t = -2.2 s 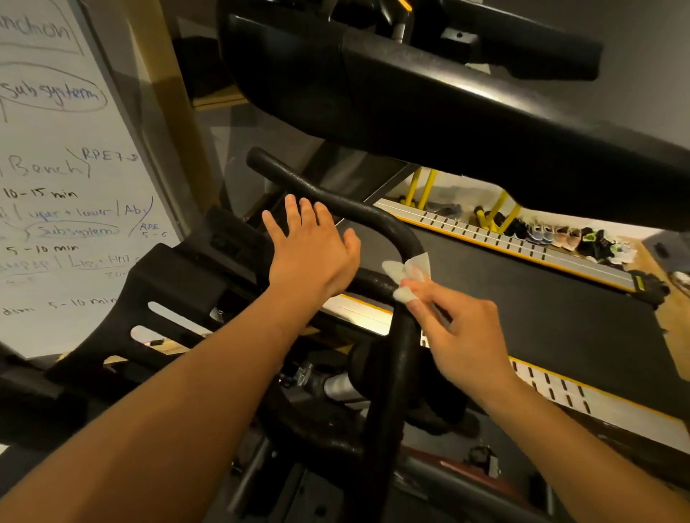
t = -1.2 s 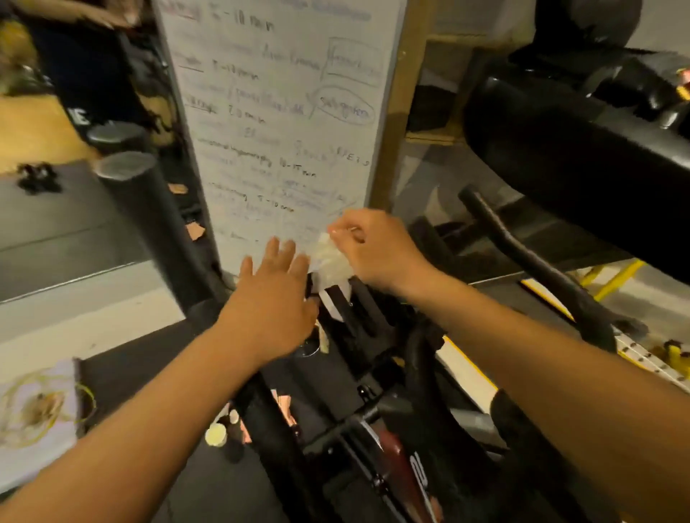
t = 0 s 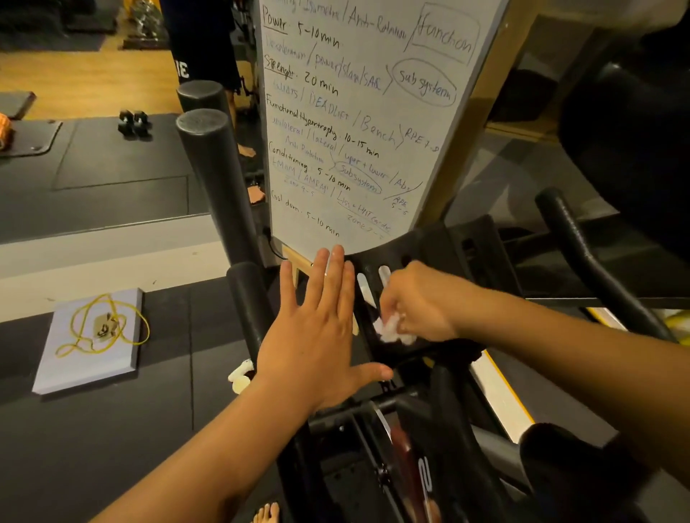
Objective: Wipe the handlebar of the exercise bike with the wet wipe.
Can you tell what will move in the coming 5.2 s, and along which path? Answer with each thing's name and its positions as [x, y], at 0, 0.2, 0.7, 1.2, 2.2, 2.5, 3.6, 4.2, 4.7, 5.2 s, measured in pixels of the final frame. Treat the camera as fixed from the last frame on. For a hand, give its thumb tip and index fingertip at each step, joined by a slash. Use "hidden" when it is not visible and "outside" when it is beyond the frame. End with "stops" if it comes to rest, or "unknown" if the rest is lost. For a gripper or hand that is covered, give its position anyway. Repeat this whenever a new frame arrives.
white wet wipe: [392, 329] [366, 276] [370, 267] [375, 256] [369, 256] [386, 335] [418, 342] [466, 263] [467, 308] [479, 298]
left hand: [399, 363]/[346, 258] [400, 367]/[352, 261] [404, 374]/[365, 271] [399, 369]/[364, 270] [394, 375]/[372, 287] [395, 375]/[365, 277] [398, 373]/[362, 271] [429, 366]/[392, 254] [444, 342]/[442, 250] [457, 343]/[438, 253]
right hand: [396, 322]/[392, 329] [364, 269]/[369, 281] [374, 269]/[375, 278] [384, 257]/[383, 261] [379, 252]/[377, 252] [402, 334]/[392, 345] [424, 329]/[414, 314] [482, 247]/[461, 243] [483, 325]/[479, 328] [506, 298]/[498, 299]

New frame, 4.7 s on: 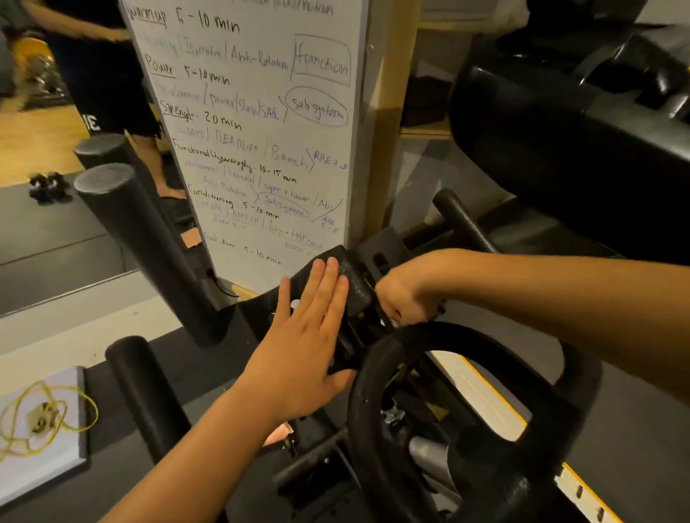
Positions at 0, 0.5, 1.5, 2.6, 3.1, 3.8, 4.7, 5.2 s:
white wet wipe: [388, 321] [399, 308] [350, 267] [368, 326] [328, 411] outside hidden hidden
left hand: [363, 366]/[341, 274] [373, 365]/[341, 276] [371, 369]/[359, 287] [367, 365]/[339, 267] [366, 356]/[337, 266] outside outside unknown
right hand: [405, 336]/[404, 338] [422, 303]/[416, 305] [362, 277]/[353, 284] [380, 319]/[383, 327] [321, 426]/[351, 441] outside unknown

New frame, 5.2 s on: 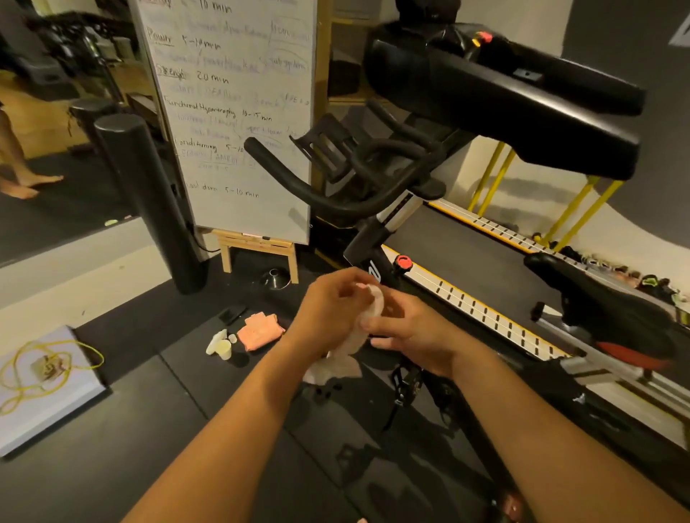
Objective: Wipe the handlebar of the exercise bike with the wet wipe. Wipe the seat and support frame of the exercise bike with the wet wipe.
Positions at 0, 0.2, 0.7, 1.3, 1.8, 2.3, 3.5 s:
white wet wipe: [351, 336] [354, 343] [402, 321] [492, 324] [475, 315] [439, 316] [379, 265]
left hand: [366, 286]/[377, 283] [367, 280]/[361, 267] [370, 281]/[381, 285] [489, 316]/[495, 292] [494, 334]/[452, 255] [437, 314]/[411, 265] [371, 270]/[392, 274]
right hand: [357, 325]/[350, 290] [361, 328]/[349, 310] [425, 302]/[411, 303] [500, 287]/[471, 298] [513, 360]/[468, 336] [459, 282]/[460, 274] [390, 279]/[383, 277]

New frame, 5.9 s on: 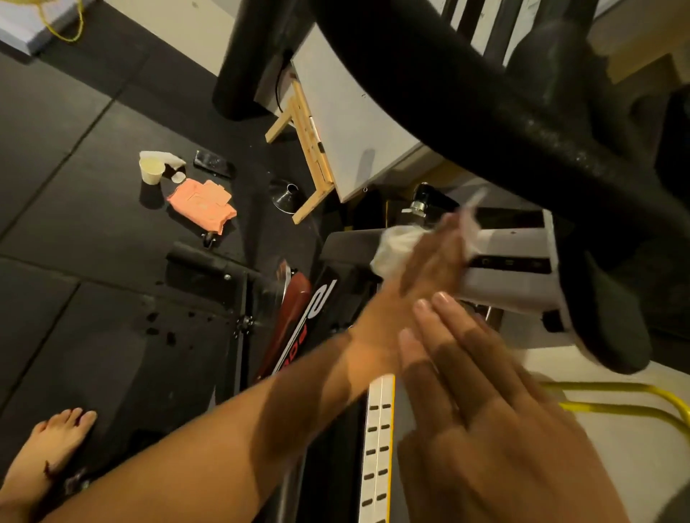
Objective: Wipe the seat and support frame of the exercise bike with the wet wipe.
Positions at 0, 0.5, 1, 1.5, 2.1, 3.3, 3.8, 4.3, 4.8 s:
white wet wipe: hidden [349, 238] [375, 236] [333, 289] [311, 323] [491, 283] [427, 317] outside hidden

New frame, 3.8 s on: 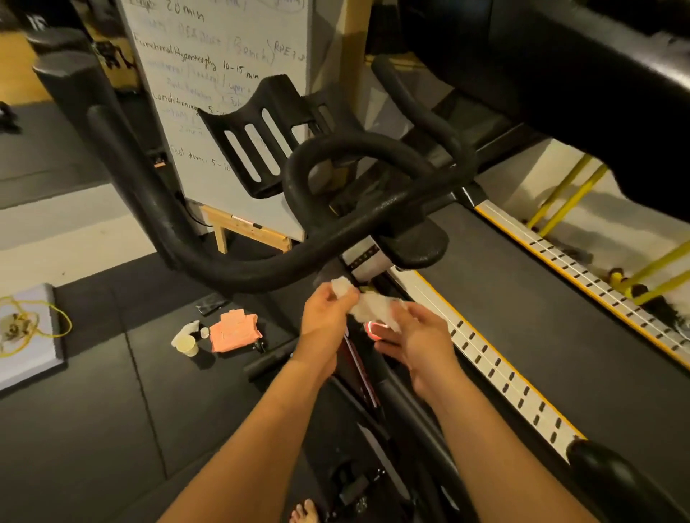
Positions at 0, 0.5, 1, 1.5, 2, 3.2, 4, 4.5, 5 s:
white wet wipe: [369, 305] [369, 416] [321, 489] outside outside [344, 338] [337, 311] [340, 349] [334, 316]
left hand: [355, 293]/[356, 288] [378, 380]/[368, 354] [245, 452]/[279, 449] outside [165, 508]/[189, 491] [340, 314]/[339, 313] [352, 344]/[360, 316] [358, 384]/[353, 351] [358, 349]/[347, 312]
right hand: [391, 302]/[384, 305] [374, 420]/[372, 392] [392, 501]/[326, 485] [220, 511]/[207, 490] outside [360, 342]/[366, 343] [354, 349]/[354, 349] [377, 363]/[383, 342] [375, 367]/[382, 341]

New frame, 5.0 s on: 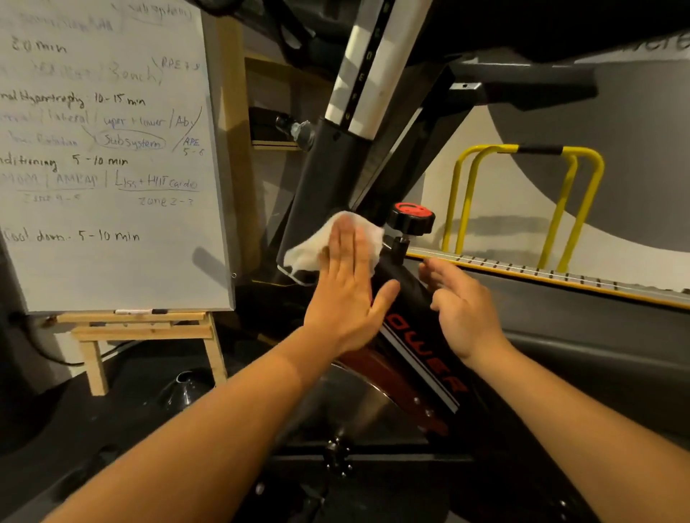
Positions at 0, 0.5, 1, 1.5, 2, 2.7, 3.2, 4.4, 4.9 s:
white wet wipe: [337, 243] [380, 269] [374, 273] [377, 252] [429, 226] [410, 232] [394, 279] [359, 259] [372, 247]
left hand: [393, 280]/[355, 225] [434, 334]/[421, 272] [422, 326]/[401, 265] [412, 293]/[383, 229] [422, 237]/[433, 210] [411, 274]/[432, 240] [427, 300]/[386, 259] [314, 304]/[297, 258] [314, 235]/[320, 202]
right hand: [432, 296]/[421, 256] [434, 290]/[418, 259] [453, 282]/[441, 253] [431, 235]/[427, 241] [448, 224]/[445, 232] [447, 243]/[445, 251] [455, 276]/[452, 282] [333, 307]/[308, 269] [319, 299]/[301, 252]

